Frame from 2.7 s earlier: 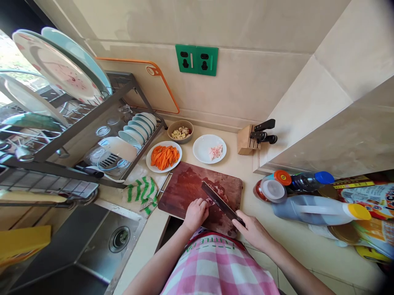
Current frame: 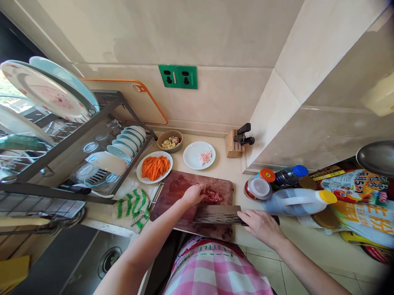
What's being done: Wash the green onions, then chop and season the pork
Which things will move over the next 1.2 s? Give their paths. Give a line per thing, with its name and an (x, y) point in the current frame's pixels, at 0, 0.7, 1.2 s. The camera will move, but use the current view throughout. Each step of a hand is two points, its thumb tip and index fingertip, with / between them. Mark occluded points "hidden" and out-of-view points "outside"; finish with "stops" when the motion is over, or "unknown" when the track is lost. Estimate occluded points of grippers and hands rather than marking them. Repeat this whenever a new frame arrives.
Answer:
cleaver with black handle: (225, 215) (229, 215) (214, 208)
chopped lean pork: (212, 196) (210, 197) (202, 190)
left hand: (204, 195)/(204, 194) (206, 205)/(208, 190) (206, 197)/(200, 183)
right hand: (249, 225)/(238, 216) (235, 227)/(237, 235) (216, 217)/(219, 223)

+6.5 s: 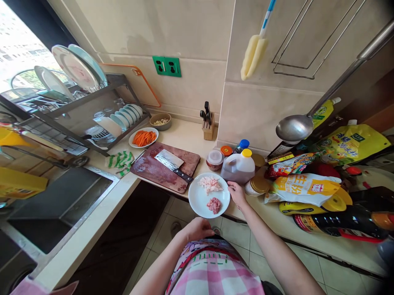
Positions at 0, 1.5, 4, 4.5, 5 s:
glass jar of white starch: (254, 188) (255, 193) (214, 231) (231, 218) (225, 211)
gold jar lid: (259, 185) (258, 188) (248, 197) stops
left hand: (217, 231)/(211, 233) (214, 212)/(216, 206) (211, 197)/(210, 193) (208, 190)/(212, 189) (203, 204)/(212, 200)
right hand: (228, 187)/(227, 182) (256, 191)/(259, 180) (212, 247)/(215, 216) (228, 227)/(233, 209) (224, 219)/(226, 201)

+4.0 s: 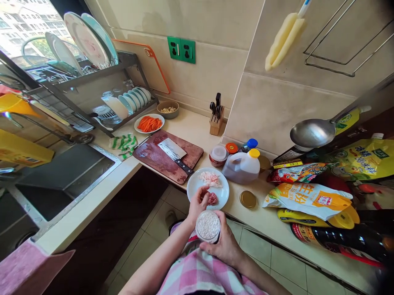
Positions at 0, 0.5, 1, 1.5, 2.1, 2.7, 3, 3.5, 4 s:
glass jar of white starch: (208, 227) (227, 217) (222, 208) (220, 207) (220, 207) (219, 207) (219, 207) (220, 206) (224, 206)
left hand: (210, 193)/(209, 189) (207, 185)/(212, 185) (201, 199)/(210, 196) (202, 200)/(212, 194) (201, 201)/(211, 195) (201, 200)/(212, 194) (200, 200)/(212, 192) (202, 203)/(212, 199) (199, 199)/(208, 194)
right hand: (205, 243)/(211, 213) (223, 226)/(230, 209) (220, 217)/(224, 199) (219, 214)/(223, 196) (220, 213)/(224, 195) (220, 214)/(223, 196) (220, 213)/(223, 196) (221, 214)/(223, 196) (220, 214)/(228, 197)

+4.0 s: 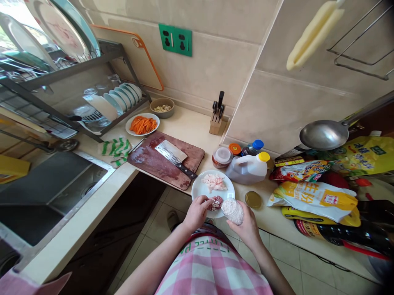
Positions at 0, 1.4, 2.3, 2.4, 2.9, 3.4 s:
glass jar of white starch: (233, 211) (229, 212) (231, 240) (232, 240) (229, 261) (244, 258)
gold jar lid: (252, 199) (256, 201) (247, 248) (250, 251) (246, 273) (269, 277)
left hand: (207, 206)/(216, 200) (220, 196)/(229, 189) (232, 217)/(233, 209) (232, 218)/(234, 212) (238, 234)/(238, 235) (249, 231)/(252, 236)
right hand: (231, 220)/(238, 202) (258, 212)/(255, 194) (241, 263)/(248, 229) (239, 273)/(246, 229) (241, 272)/(248, 253) (254, 276)/(260, 251)

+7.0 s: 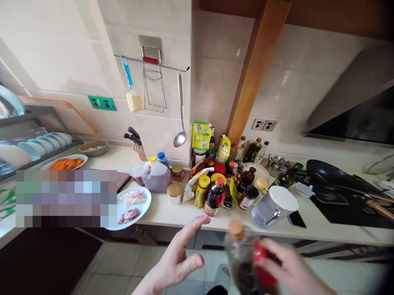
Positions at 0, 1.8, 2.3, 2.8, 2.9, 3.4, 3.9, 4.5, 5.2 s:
large soy sauce bottle with red handle: hidden (151, 192) (150, 193) (149, 194) (148, 194) (151, 201) (130, 241) (130, 240) (130, 238)
left hand: (200, 257)/(204, 220) (159, 193)/(150, 171) unknown

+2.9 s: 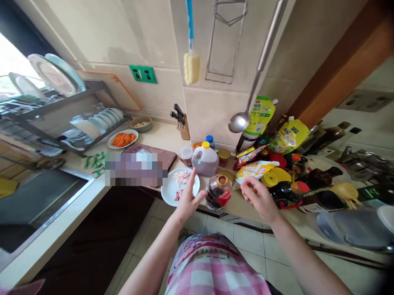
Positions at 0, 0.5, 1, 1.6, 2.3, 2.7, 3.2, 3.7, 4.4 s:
large soy sauce bottle with red handle: (218, 193) (211, 194) (197, 231) (196, 228) (196, 226) (196, 226) (196, 225) stops
left hand: (205, 192)/(195, 170) (164, 212)/(164, 207) (162, 207)/(166, 203) (164, 207)/(169, 199) (165, 209)/(171, 202) stops
right hand: (239, 187)/(240, 189) (216, 201)/(218, 201) (195, 209)/(203, 212) (191, 204)/(198, 207) (190, 202)/(198, 205) (189, 201)/(197, 204) stops

